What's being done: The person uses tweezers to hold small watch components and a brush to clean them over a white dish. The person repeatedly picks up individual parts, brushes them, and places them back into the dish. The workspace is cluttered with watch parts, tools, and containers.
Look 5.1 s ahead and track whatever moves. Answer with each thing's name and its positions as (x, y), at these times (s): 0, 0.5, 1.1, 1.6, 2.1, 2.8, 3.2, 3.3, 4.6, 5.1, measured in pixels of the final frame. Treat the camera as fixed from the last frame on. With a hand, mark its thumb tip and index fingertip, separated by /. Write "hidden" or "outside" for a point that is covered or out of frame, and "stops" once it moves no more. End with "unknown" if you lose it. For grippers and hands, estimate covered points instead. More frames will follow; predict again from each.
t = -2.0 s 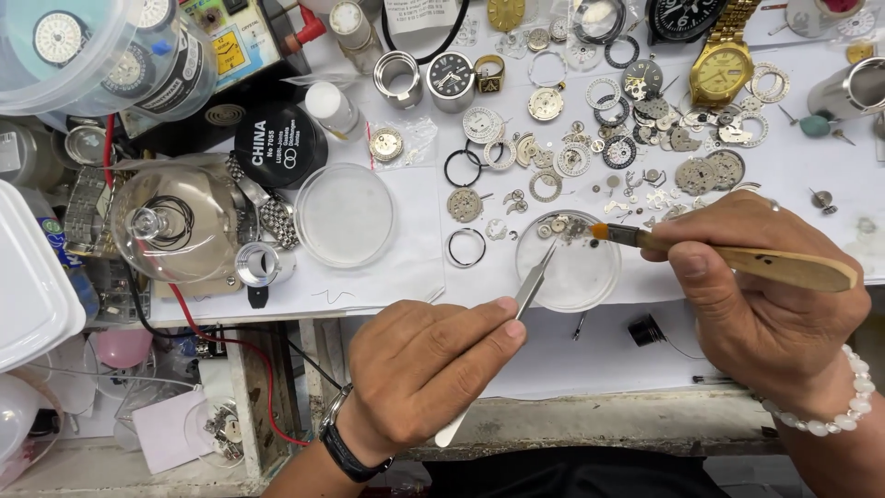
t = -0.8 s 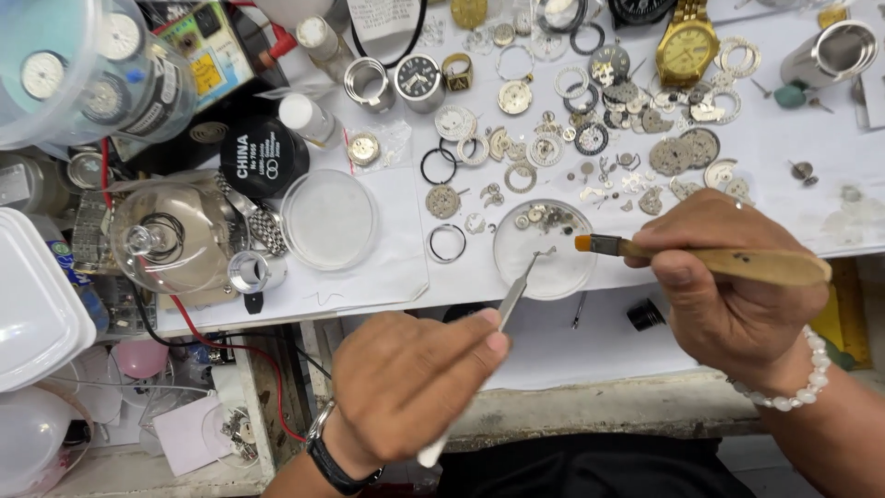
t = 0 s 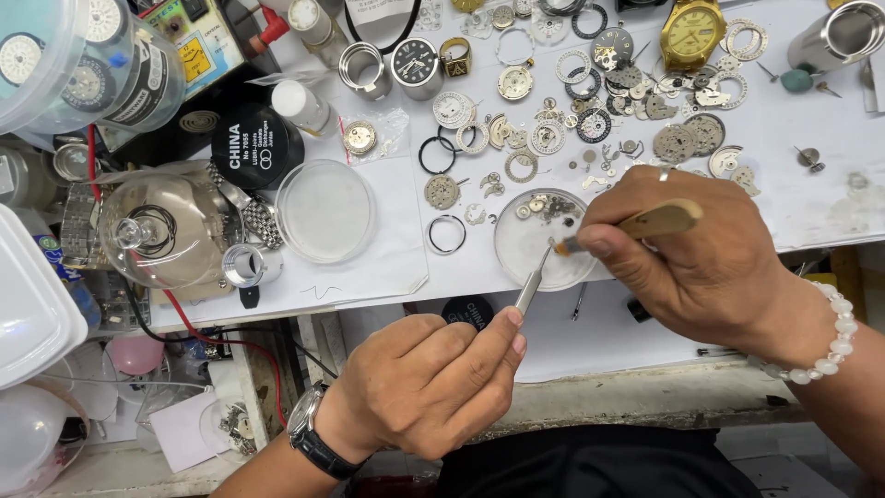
metal tweezers: (507, 339) (507, 340) (456, 251) (447, 231) (452, 233) (460, 211) (495, 136) (490, 133) (479, 287) (514, 311)
wooden-handled brush with orange bristles: (629, 230) (621, 230) (657, 246) (633, 266) (641, 267) (698, 311) (710, 307) (711, 308) (730, 213) (679, 229)
tiny metal watch lever: (552, 243) (556, 251) (561, 259) (549, 262) (553, 264) (589, 223) (613, 173) (604, 173) hidden hidden
left hand: (519, 347)/(497, 359) (516, 355)/(504, 355) (487, 251)/(460, 237) (478, 227)/(446, 224) (479, 229)/(450, 225) (494, 211)/(457, 200) (528, 140)/(494, 118) (521, 135)/(489, 117) (508, 285)/(486, 275) (520, 307)/(522, 310)
right hand: (595, 240)/(574, 239) (586, 241)/(577, 235) (614, 254)/(616, 246) (583, 269)/(594, 261) (589, 269)/(603, 260) (669, 318)/(644, 288) (681, 317)/(660, 284) (681, 318)/(661, 285) (705, 208)/(670, 189) (650, 222)/(624, 214)

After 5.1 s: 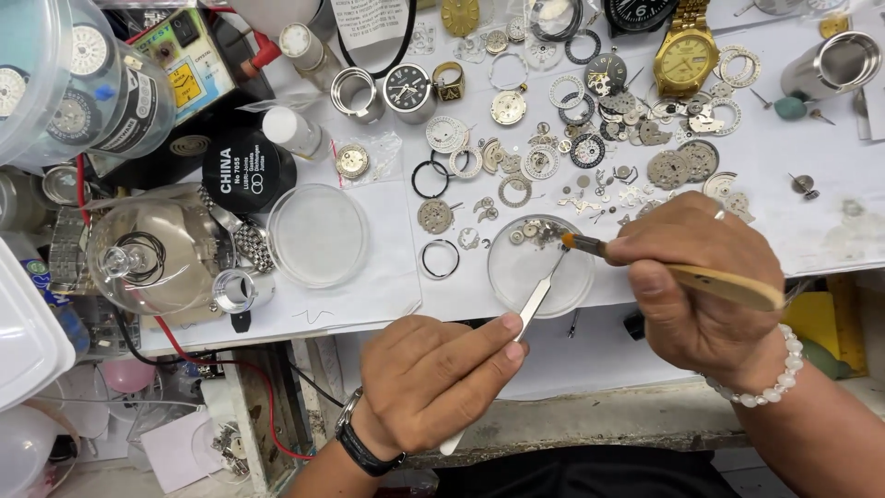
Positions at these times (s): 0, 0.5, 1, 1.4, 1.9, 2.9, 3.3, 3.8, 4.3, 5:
metal tweezers: (506, 351) (514, 353) (499, 379) (499, 380) (502, 381) (443, 264) (444, 262) (470, 174) (459, 166) (461, 324)
wooden-handled brush with orange bristles: (672, 270) (659, 263) (623, 243) (617, 239) (617, 244) (644, 284) (642, 303) (843, 211) (830, 215) (720, 271)
tiny dark watch wheel: (566, 249) (566, 256) (548, 276) (545, 280) (549, 279) (551, 284) (552, 281) (582, 191) (560, 189) (553, 189)
left hand: (513, 346)/(514, 351) (524, 357)/(508, 376) (503, 390)/(492, 398) (512, 390)/(487, 402) (516, 387)/(487, 404) (473, 259)/(442, 256) (477, 258)/(446, 252) (507, 168)/(463, 148) (491, 164)/(455, 139) (489, 324)/(464, 311)
right hand: (644, 263)/(618, 251) (633, 256)/(613, 248) (586, 252)/(594, 239) (583, 250)/(590, 240) (586, 257)/(590, 246) (601, 287)/(604, 277) (596, 307)/(600, 283) (872, 195)/(788, 213) (853, 207)/(774, 219) (688, 273)/(664, 238)

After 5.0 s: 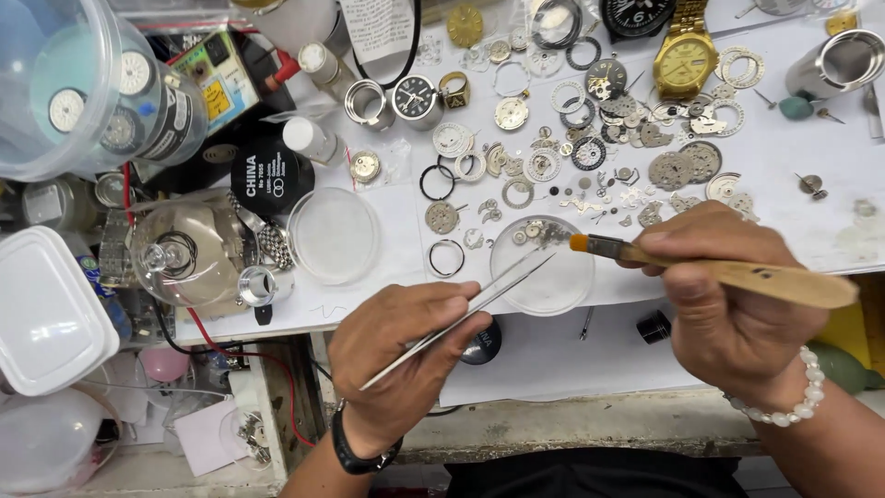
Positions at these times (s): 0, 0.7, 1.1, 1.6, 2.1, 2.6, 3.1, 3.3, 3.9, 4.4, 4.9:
metal tweezers: (458, 318) (508, 345) (516, 347) (497, 374) (496, 375) (567, 355) (582, 327) (551, 334) (478, 321) (489, 316) (476, 348)
wooden-handled brush with orange bristles: (714, 270) (699, 268) (702, 268) (627, 267) (641, 262) (850, 186) (859, 192) (844, 199) (727, 262) (735, 254) (622, 266)
tiny thin silver watch part: hidden (551, 246) (559, 245) (537, 275) (541, 274) (627, 241) (637, 219) hidden hidden hidden hidden
tiny silver watch part: hidden hidden hidden hidden hidden hidden hidden hidden hidden (571, 249) (546, 284)
left hand: (486, 319)/(459, 305) (520, 340)/(517, 348) (525, 342)/(522, 352) (507, 374)/(501, 384) (502, 378)/(499, 383) (576, 359)/(573, 358) (589, 321)/(590, 325) (563, 326)/(561, 326) (507, 316)/(486, 313) (518, 306)/(498, 305) (507, 332)/(490, 332)
right hand: (680, 271)/(659, 237) (666, 265)/(648, 239) (670, 267)/(651, 240) (583, 280)/(578, 262) (601, 261)/(600, 262) outside/(824, 174) (867, 177)/(782, 179) (855, 185)/(781, 184) (690, 264)/(671, 232) (701, 249)/(672, 227) (592, 273)/(587, 265)

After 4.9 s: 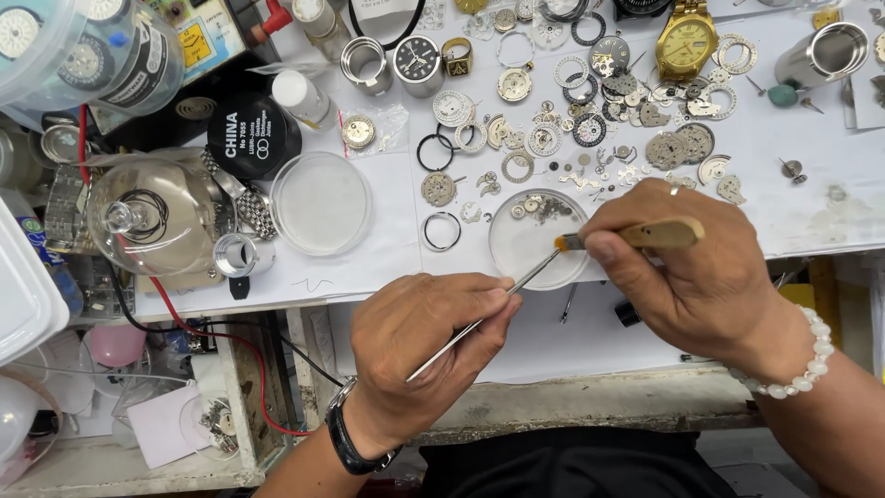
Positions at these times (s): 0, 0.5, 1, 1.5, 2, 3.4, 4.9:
metal tweezers: (484, 315) (497, 324) (524, 347) (523, 354) (506, 353) (650, 295) (456, 306)
wooden-handled brush with orange bristles: (629, 237) (589, 215) (564, 211) (632, 223) (650, 222) outside (640, 225)
tiny silver watch part: (559, 250) (564, 252) (569, 254) (574, 256) (551, 255) (714, 188) hidden
left hand: (516, 300)/(500, 299) (517, 314)/(517, 315) (537, 343)/(518, 358) (536, 351)/(520, 359) (519, 344)/(499, 366) (676, 290)/(642, 309) (473, 302)/(470, 294)
right hand: (601, 242)/(593, 236) (572, 221)/(578, 215) (546, 232)/(589, 240) (603, 236)/(597, 229) (611, 230)/(616, 228) outside/(803, 150) (605, 225)/(601, 201)

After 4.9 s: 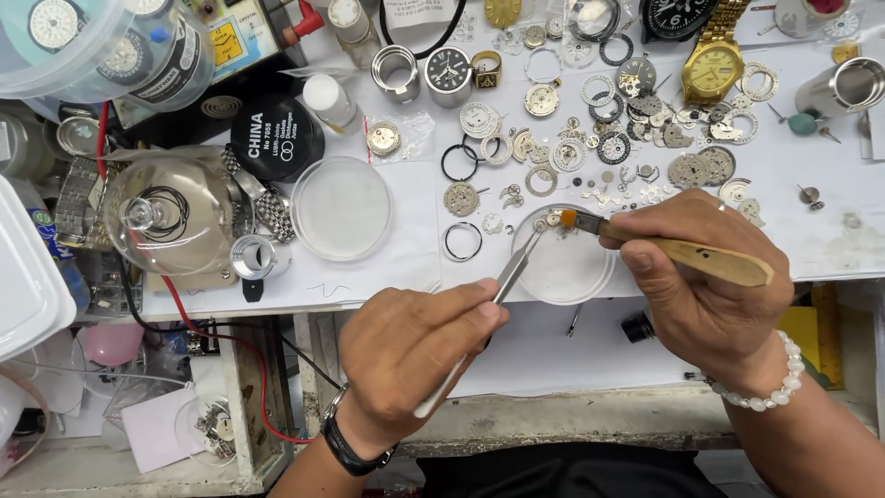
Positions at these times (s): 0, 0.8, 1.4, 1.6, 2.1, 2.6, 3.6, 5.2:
metal tweezers: (480, 321) (487, 292) (491, 284) (493, 283) (492, 283) (506, 324) hidden hidden
wooden-handled brush with orange bristles: (666, 248) (698, 245) (718, 246) (716, 245) (716, 246) (674, 281) (554, 234) hidden
left hand: (496, 317)/(494, 310) (518, 280)/(500, 273) (526, 271)/(512, 263) (526, 268)/(512, 263) (524, 266)/(511, 262) (538, 309)/(529, 306) unknown
right hand: (632, 246)/(626, 222) (669, 235)/(653, 221) (692, 238)/(670, 221) (691, 237)/(668, 219) (692, 238)/(668, 220) (637, 280)/(625, 261) (560, 267)/(539, 267) unknown

